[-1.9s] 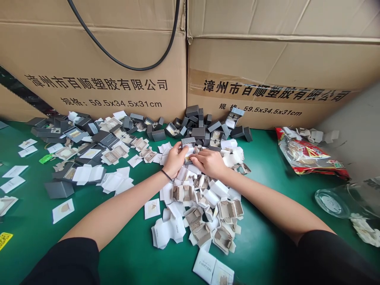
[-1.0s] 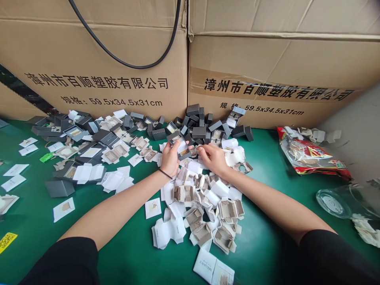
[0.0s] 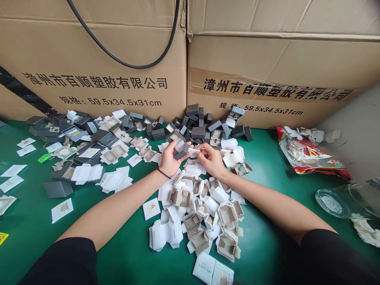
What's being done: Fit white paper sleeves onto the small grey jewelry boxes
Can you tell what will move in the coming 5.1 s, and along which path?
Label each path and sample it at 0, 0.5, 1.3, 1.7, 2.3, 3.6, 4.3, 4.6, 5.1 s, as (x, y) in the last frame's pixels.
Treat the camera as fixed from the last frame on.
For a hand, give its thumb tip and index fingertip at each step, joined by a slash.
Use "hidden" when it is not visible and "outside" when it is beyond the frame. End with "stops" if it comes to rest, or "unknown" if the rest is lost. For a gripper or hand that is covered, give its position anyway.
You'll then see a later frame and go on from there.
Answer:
small grey jewelry box: (181, 150) (184, 152) (188, 153) (191, 153) (195, 155) (196, 156) (195, 158) (185, 151) (181, 148)
small white paper card: (194, 150) (196, 150) (200, 147) (200, 148) (197, 148) (197, 147) (188, 145) (184, 144) (179, 141)
left hand: (176, 140)/(184, 141) (181, 142)/(188, 144) (192, 147)/(193, 146) (193, 147)/(193, 144) (191, 145)/(193, 152) (195, 149)/(196, 148) (196, 155)/(198, 149) (183, 143)/(185, 142) (180, 140)/(180, 143)
right hand: (198, 152)/(198, 153) (200, 147)/(200, 151) (204, 146)/(203, 143) (203, 148)/(204, 147) (201, 149)/(200, 148) (200, 148)/(199, 141) (199, 152)/(197, 146) (197, 153)/(196, 138) (190, 161)/(190, 160)

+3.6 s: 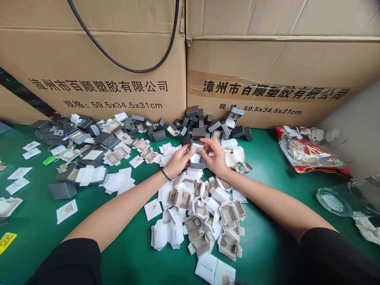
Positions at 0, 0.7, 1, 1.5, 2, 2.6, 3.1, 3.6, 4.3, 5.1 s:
small grey jewelry box: (197, 157) (195, 159) (186, 152) (182, 149) (180, 148) (183, 158) (188, 165) (190, 162) (181, 150) (180, 150)
small white paper card: (197, 148) (188, 146) (185, 145) (180, 142) (178, 141) (185, 159) (189, 168) (190, 165) hidden hidden
left hand: (195, 149)/(197, 148) (197, 155)/(199, 150) (184, 144)/(186, 143) (181, 141)/(181, 144) (178, 140)/(185, 144) (187, 147)/(195, 149) (195, 157)/(197, 159) (194, 153)/(196, 156) (182, 142)/(189, 141) (183, 144)/(191, 143)
right hand: (201, 149)/(200, 142) (199, 153)/(198, 147) (198, 153)/(196, 139) (191, 162)/(191, 160) (193, 164)/(192, 165) (206, 145)/(205, 145) (211, 141)/(211, 141) (205, 146)/(200, 147) (198, 152)/(193, 146) (198, 157)/(194, 140)

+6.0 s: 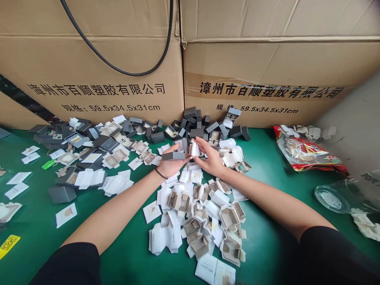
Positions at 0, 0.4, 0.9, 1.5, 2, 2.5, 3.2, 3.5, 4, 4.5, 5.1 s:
small grey jewelry box: (176, 151) (176, 150) (177, 151) (176, 152) (180, 155) (178, 152) (175, 151) (176, 152) (178, 155) (181, 156) (185, 157)
right hand: (195, 157)/(196, 138) (195, 156)/(194, 140) (195, 155)/(193, 145) (195, 154)/(192, 147) (195, 155)/(191, 147) (194, 155)/(195, 140) (194, 157)/(193, 141) (193, 157)/(192, 145) (196, 156)/(192, 144) (200, 151)/(200, 138) (198, 153)/(198, 140)

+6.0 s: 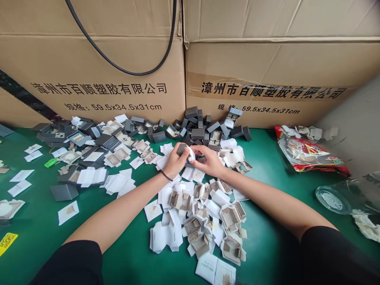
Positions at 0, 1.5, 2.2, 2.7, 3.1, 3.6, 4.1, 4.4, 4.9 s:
white folded paper sleeve: (190, 154) (188, 157) (187, 158) (188, 157) (188, 157) (193, 158) stops
right hand: (192, 161)/(190, 149) (191, 161)/(188, 159) (191, 161)/(189, 161) (192, 161)/(190, 160) (191, 161)/(190, 160) (189, 164)/(190, 155) (192, 162)/(189, 158) (192, 164)/(188, 162) (190, 165)/(188, 158)

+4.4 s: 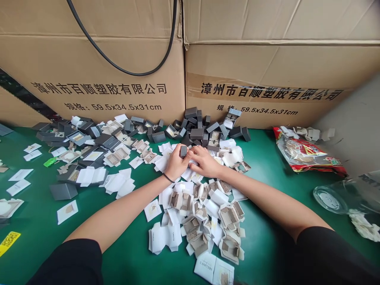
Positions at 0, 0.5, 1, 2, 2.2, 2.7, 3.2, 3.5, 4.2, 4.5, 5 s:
left hand: (193, 151)/(187, 151) (193, 151)/(187, 151) (193, 151)/(188, 151) (191, 149)/(187, 151) (191, 149)/(187, 150) (191, 150)/(187, 150) (187, 147)/(184, 149) (189, 147)/(185, 148) (195, 159)/(188, 150) (193, 155)/(186, 148) (189, 151)/(185, 148)
right hand: (191, 164)/(187, 162) (189, 164)/(187, 158) (191, 164)/(186, 161) (188, 165)/(188, 163) (189, 167)/(187, 162) (189, 166)/(188, 163) (189, 163)/(190, 165) (188, 163)/(189, 166) (188, 161)/(187, 150) (188, 160)/(185, 152) (185, 163)/(183, 153)

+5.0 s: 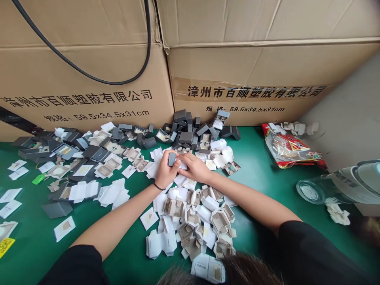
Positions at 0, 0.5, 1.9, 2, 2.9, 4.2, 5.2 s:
small grey jewelry box: (172, 159) (172, 158) (170, 155) (171, 156) (175, 157) (170, 155) (179, 153)
white folded paper sleeve: (182, 164) (182, 163) (181, 162) (180, 162) (185, 163) (181, 160) (186, 156)
left hand: (180, 160)/(176, 155) (180, 161)/(179, 155) (175, 154)/(176, 154) (176, 154)/(176, 154) (183, 156)/(179, 154) (171, 152)/(175, 152) (184, 159)/(181, 154)
right hand: (177, 170)/(175, 160) (177, 171)/(177, 159) (182, 170)/(177, 166) (182, 170)/(177, 167) (180, 166)/(179, 165) (189, 156)/(184, 156) (189, 152)/(186, 150)

